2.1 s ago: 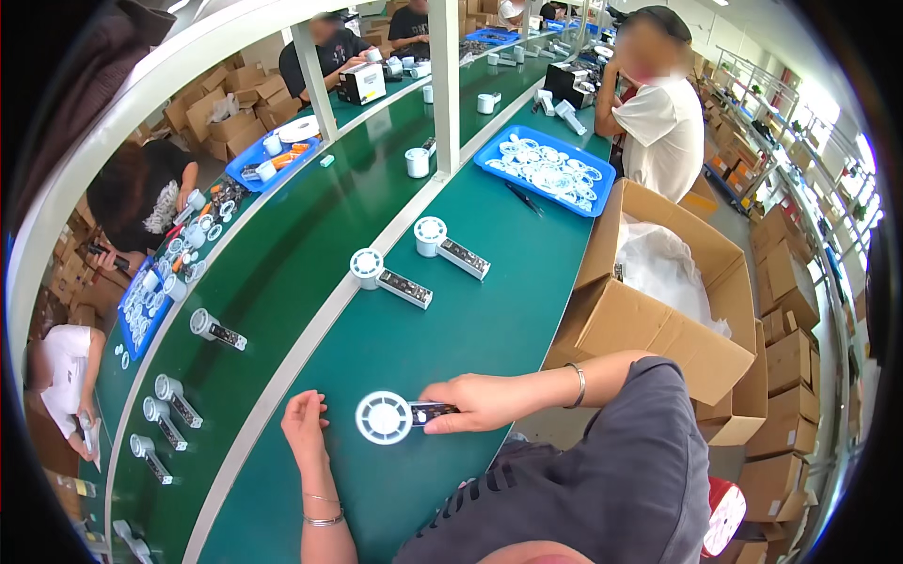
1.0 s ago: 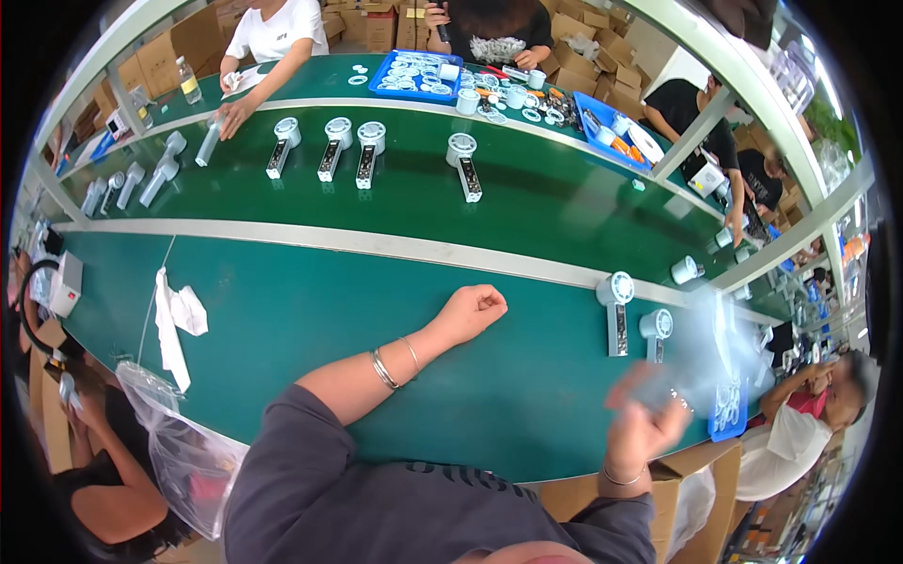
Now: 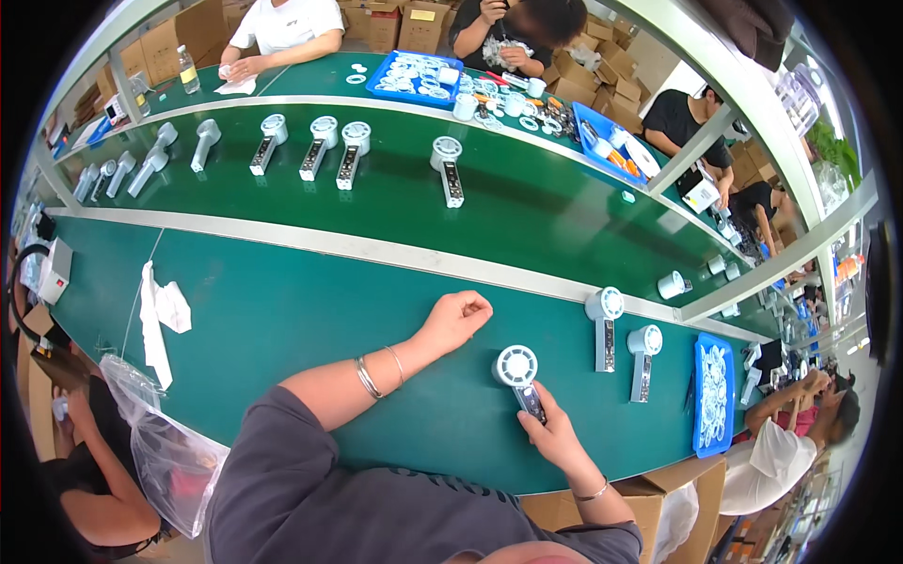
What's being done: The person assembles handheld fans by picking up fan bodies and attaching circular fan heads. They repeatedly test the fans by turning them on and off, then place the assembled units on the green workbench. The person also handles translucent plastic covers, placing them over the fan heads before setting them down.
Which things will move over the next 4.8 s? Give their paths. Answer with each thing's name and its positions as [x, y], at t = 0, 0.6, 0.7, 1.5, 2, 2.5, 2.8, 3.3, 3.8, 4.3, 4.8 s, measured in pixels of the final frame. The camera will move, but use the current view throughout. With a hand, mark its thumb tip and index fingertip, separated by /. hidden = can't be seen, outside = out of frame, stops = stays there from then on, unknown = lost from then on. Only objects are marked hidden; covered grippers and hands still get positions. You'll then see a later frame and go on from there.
light blue handheld fan with exposed circuit board: [522, 381] [708, 504] [732, 342] [592, 228] [529, 185] [498, 170] [509, 179] stops
light blue handheld fan with exposed circuit board: [605, 324] [605, 324] [605, 324] [605, 324] [605, 324] [605, 324] [605, 324] [609, 318] [495, 298] [506, 313] [515, 313]
light blue handheld fan with exposed circuit board: [674, 285] [674, 285] [674, 285] [674, 285] [674, 285] [674, 285] [674, 285] [674, 285] [674, 285] [657, 282] [636, 260]
left hand: [489, 314]/[487, 315] [493, 316]/[489, 317] [491, 312]/[488, 313] [493, 317]/[490, 316] [497, 318]/[495, 318] [498, 321]/[498, 321] [495, 320]/[494, 319] [499, 322]/[497, 319] [505, 320]/[506, 306] [516, 326]/[517, 320] [523, 327]/[523, 319]
right hand: [523, 415]/[533, 379] [675, 514]/[706, 463] [704, 422]/[688, 373] [597, 252]/[569, 266] [526, 199]/[520, 214] [488, 183]/[505, 194] [537, 230]/[549, 225] [594, 340]/[618, 325] [501, 347]/[513, 317] [655, 304]/[665, 270] [626, 271]/[643, 253]

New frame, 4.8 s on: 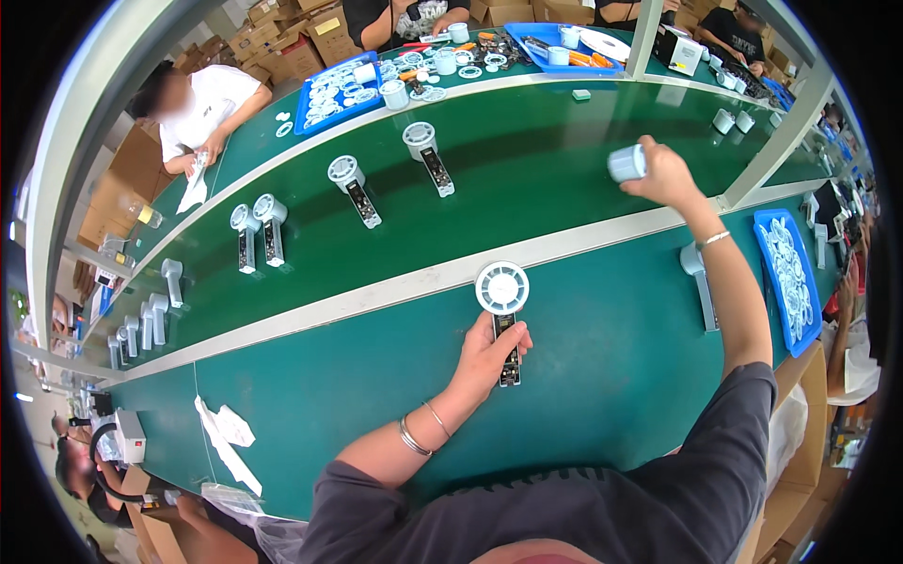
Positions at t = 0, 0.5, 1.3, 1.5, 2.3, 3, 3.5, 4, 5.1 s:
light blue handheld fan with exposed circuit board: [504, 313] [499, 304] [463, 272] [477, 270] [491, 268] [489, 265] [490, 262] stops
light blue handheld fan with exposed circuit board: [638, 164] [582, 318] [536, 260] [541, 255] [547, 254] [549, 250] [553, 247] [556, 245] [565, 242]
left hand: [520, 324]/[521, 309] [518, 320]/[514, 302] [471, 281]/[481, 283] [485, 284]/[486, 280] [498, 284]/[496, 272] [502, 279]/[492, 265] [499, 277]/[493, 265] [499, 276]/[495, 267] [508, 274]/[498, 263]
right hand: [632, 184]/[642, 152] [585, 342]/[588, 307] [543, 267]/[533, 261] [551, 271]/[544, 253] [555, 270]/[550, 253] [557, 268]/[553, 245] [560, 264]/[557, 245] [562, 262]/[559, 241] [566, 262]/[567, 236]

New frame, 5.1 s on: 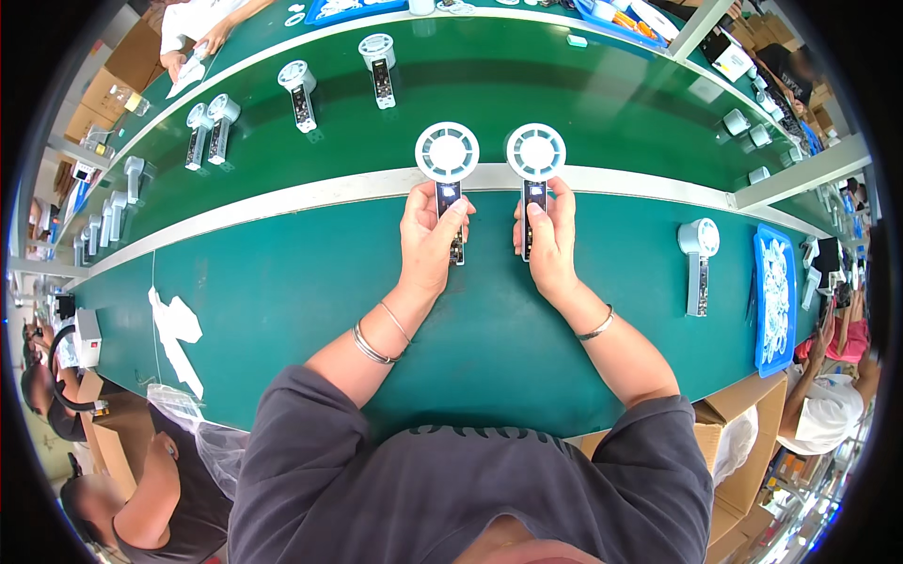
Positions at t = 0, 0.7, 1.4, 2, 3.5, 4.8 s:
light blue handheld fan with exposed circuit board: [535, 183] [536, 182] [540, 181] [546, 180] [549, 184] [557, 173]
left hand: [460, 202]/[453, 189] [464, 198]/[457, 184] [466, 198]/[461, 181] [472, 197]/[459, 180] [478, 196]/[466, 184] [476, 186]/[465, 177]
right hand: [531, 205]/[541, 178] [535, 202]/[543, 175] [543, 203]/[545, 175] [543, 200]/[550, 173] [551, 201]/[556, 178] [553, 193]/[561, 168]

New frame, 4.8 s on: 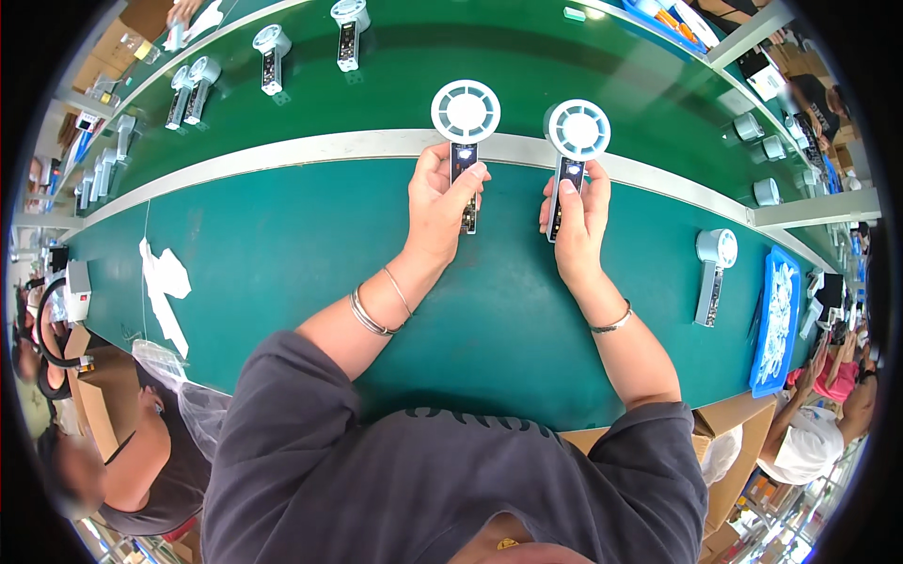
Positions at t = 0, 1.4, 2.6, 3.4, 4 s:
right hand: [565, 182]/[576, 156] [558, 180]/[571, 153] [558, 175]/[567, 153] [545, 179]/[566, 150] [545, 178]/[564, 150]

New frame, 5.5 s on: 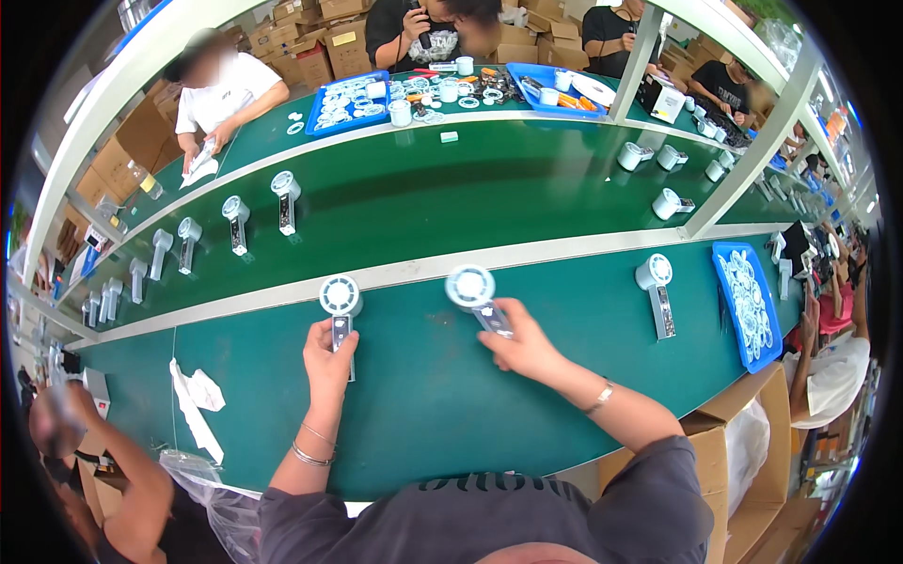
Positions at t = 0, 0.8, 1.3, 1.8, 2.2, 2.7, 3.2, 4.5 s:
light blue handheld fan with exposed circuit board: [341, 317] [315, 324] stops
light blue handheld fan with exposed circuit board: [657, 290] [657, 290] [601, 284] [505, 311] [504, 314] [513, 311] [516, 315] [436, 280]
light blue handheld fan with exposed circuit board: [483, 305] [376, 303] stops
light blue handheld fan with exposed circuit board: [634, 157] [634, 157] [634, 157] [628, 154] [624, 153] [623, 158] [618, 151] [492, 268]
left hand: [352, 336]/[340, 326] [303, 345]/[287, 325] [562, 332]/[552, 304] [514, 324]/[511, 318] [519, 329]/[512, 319] [528, 329]/[523, 318] [529, 331]/[523, 321] [446, 289]/[450, 291]
right hand: [481, 336]/[490, 308] [572, 234]/[587, 203] [601, 277]/[610, 239] [616, 159]/[634, 141] [615, 163]/[627, 148] [619, 169]/[625, 148] [611, 168]/[602, 144] [494, 289]/[498, 275]

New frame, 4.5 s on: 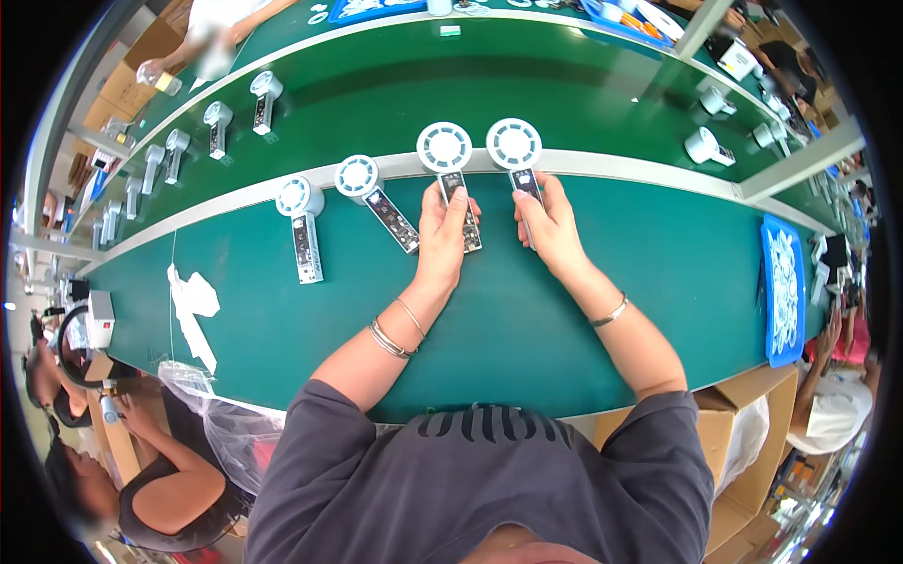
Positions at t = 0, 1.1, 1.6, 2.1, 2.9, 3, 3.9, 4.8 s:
left hand: [461, 189]/[467, 192] [465, 206]/[471, 194] [470, 205]/[472, 195] [469, 202]/[472, 191] [471, 202]/[470, 192] [471, 202]/[470, 191] [465, 205]/[467, 184] [468, 210]/[469, 185]

